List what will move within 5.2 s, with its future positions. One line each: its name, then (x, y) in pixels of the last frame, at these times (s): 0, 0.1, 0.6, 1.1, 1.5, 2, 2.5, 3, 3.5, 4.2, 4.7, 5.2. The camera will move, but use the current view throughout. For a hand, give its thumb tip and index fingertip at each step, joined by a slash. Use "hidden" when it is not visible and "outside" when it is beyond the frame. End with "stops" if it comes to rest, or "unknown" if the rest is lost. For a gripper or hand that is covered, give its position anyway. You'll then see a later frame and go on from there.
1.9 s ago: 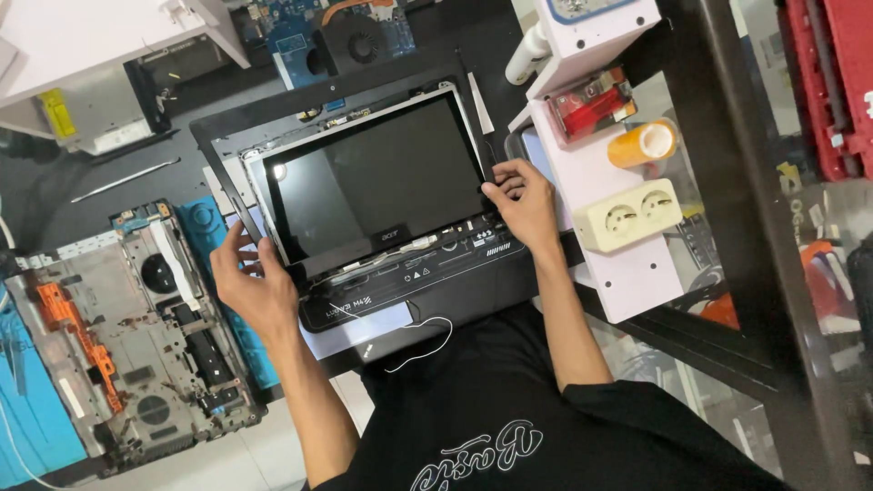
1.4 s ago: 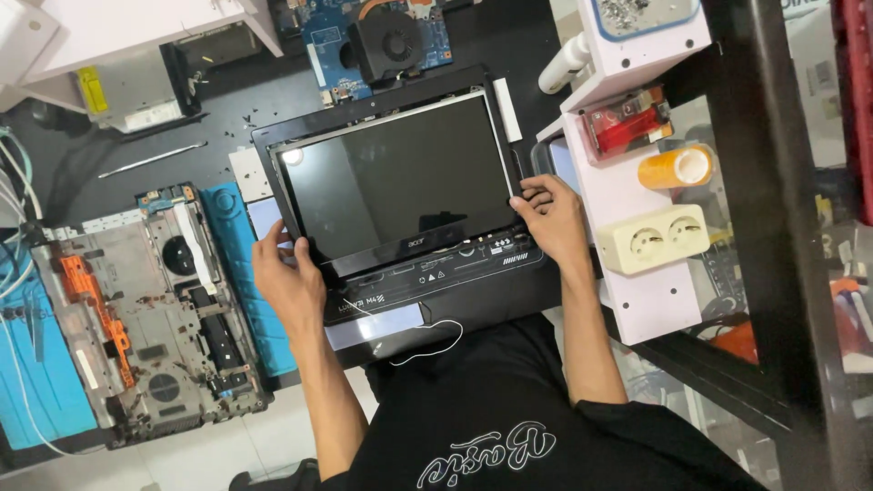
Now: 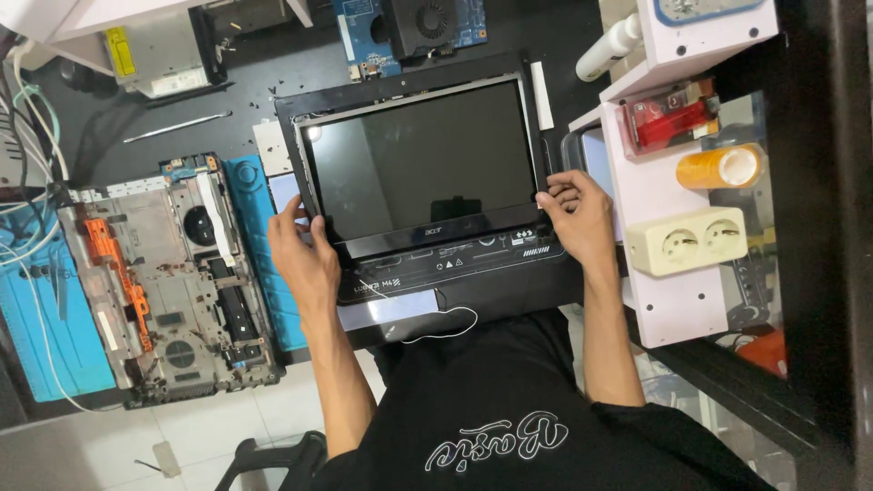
black Acer screen bezel: (413, 158) (415, 158) (417, 160) (421, 170) (422, 157) (420, 172) (415, 181) (426, 203) (428, 236) (459, 219) (395, 229) (399, 219)
laptop LCD screen in its lid: (419, 164) (419, 164) (419, 164) (419, 164) (425, 160) (421, 176) (415, 183) (426, 206) (427, 240) (459, 222) (395, 233) (400, 222)
left hand: (319, 220)/(299, 195) (318, 220)/(300, 198) (320, 222)/(302, 202) (326, 214)/(304, 207) (320, 210)/(299, 205) (290, 204)/(284, 195) (275, 214)/(279, 213) (255, 222)/(272, 219) (229, 222)/(257, 209) (374, 200)/(368, 198) (550, 174)/(526, 172) (583, 171)/(547, 171)
right hand: (539, 197)/(549, 182) (539, 196)/(549, 183) (540, 197)/(551, 183) (546, 167)/(551, 161) (543, 158)/(540, 153) (563, 179)/(553, 180) (585, 175)/(561, 167) (594, 169)/(575, 171) (629, 157)/(600, 151) (628, 153)/(602, 150) (625, 158)/(597, 152) (603, 174)/(582, 174)

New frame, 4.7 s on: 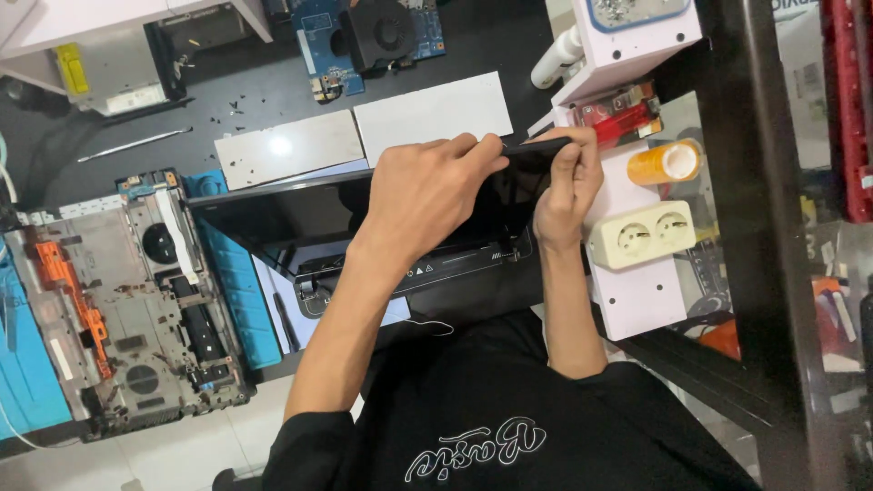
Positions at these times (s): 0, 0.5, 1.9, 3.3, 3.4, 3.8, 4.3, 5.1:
black Acer screen bezel: (362, 218) (366, 210) (370, 210) (369, 199) (366, 197) (366, 197) (367, 201) (371, 202)
laptop LCD screen in its lid: (362, 221) (366, 212) (371, 212) (369, 202) (366, 200) (366, 200) (367, 203) (371, 205)
left hand: (504, 159)/(481, 158) (533, 154)/(502, 156) (546, 179)/(549, 154) (488, 170)/(503, 148) (489, 168)/(503, 147) (482, 168)/(496, 146) (491, 175)/(505, 145) (494, 184)/(510, 158)
right hand: (572, 143)/(549, 140) (558, 162)/(539, 164) (541, 183)/(531, 190) (535, 186)/(554, 175) (536, 184)/(558, 173) (533, 181)/(550, 175) (534, 183)/(564, 163) (548, 182)/(538, 174)

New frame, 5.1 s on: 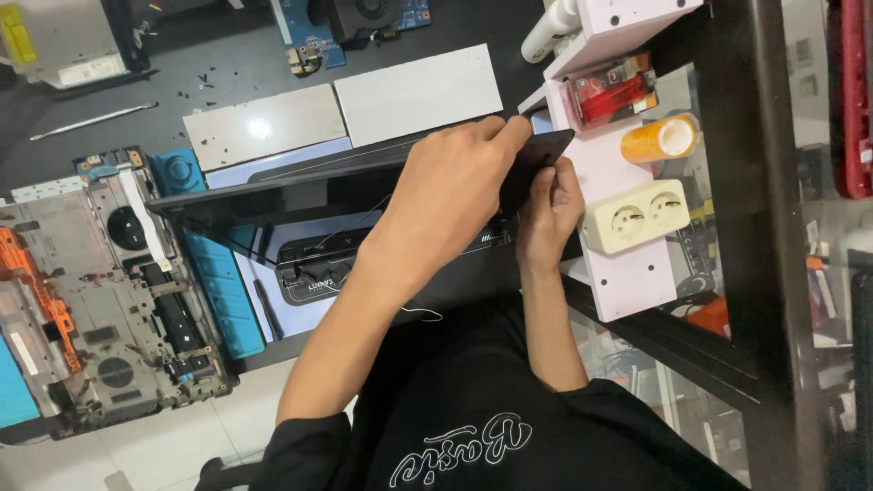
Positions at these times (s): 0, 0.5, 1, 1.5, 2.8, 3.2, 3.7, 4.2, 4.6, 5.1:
black Acer screen bezel: (359, 191) (357, 189) (356, 194) (357, 187) (374, 151) (367, 154) (365, 160) (362, 159) (353, 154) (359, 158)
laptop LCD screen in its lid: (359, 194) (357, 192) (355, 197) (357, 190) (377, 154) (370, 156) (368, 161) (365, 159) (356, 154) (362, 158)
left hand: (489, 170)/(506, 141) (488, 167)/(506, 140) (481, 164)/(503, 139) (497, 160)/(511, 133) (273, 90)/(281, 79) (274, 88)/(279, 78) (279, 84)/(286, 75) (276, 83)/(282, 71) (257, 78)/(263, 70) (274, 64)/(293, 62)
right hand: (545, 165)/(534, 157) (550, 164)/(534, 157) (550, 158)/(526, 152) (524, 168)/(548, 155) (496, 90)/(480, 100) (481, 100)/(476, 119) (486, 156)/(475, 147) (487, 189)/(482, 185) (484, 206)/(497, 227) (499, 226)/(484, 233)

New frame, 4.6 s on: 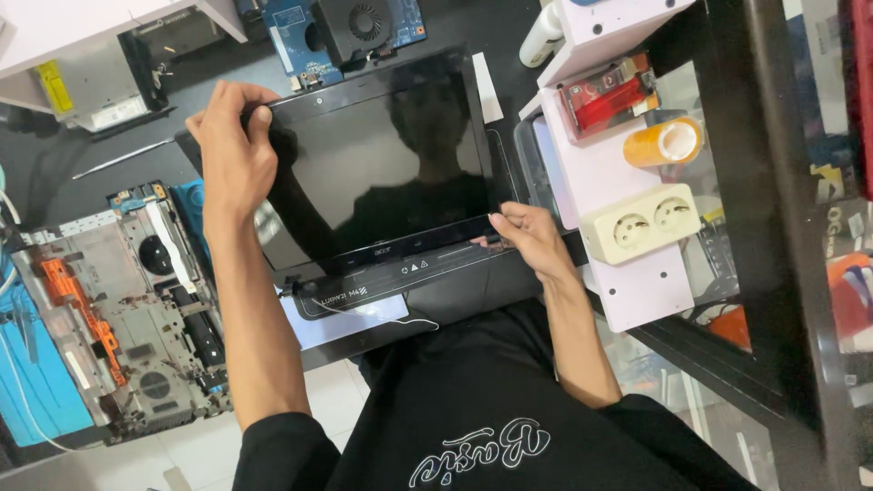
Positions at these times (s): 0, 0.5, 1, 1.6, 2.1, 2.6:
black Acer screen bezel: (357, 173) (361, 178) (368, 214) (358, 205) (367, 230) (356, 269)
laptop LCD screen in its lid: (360, 173) (364, 178) (368, 211) (358, 205) (364, 230) (352, 266)
left hand: (262, 110)/(267, 103) (278, 95)/(296, 91) (341, 163)/(326, 132) (270, 156)/(281, 116) (261, 171)/(265, 134) (275, 186)/(279, 153)
right hand: (492, 215)/(506, 235) (502, 238)/(487, 244) (527, 227)/(502, 239) (531, 238)/(501, 252) (496, 342)/(493, 335) (466, 390)/(460, 385)

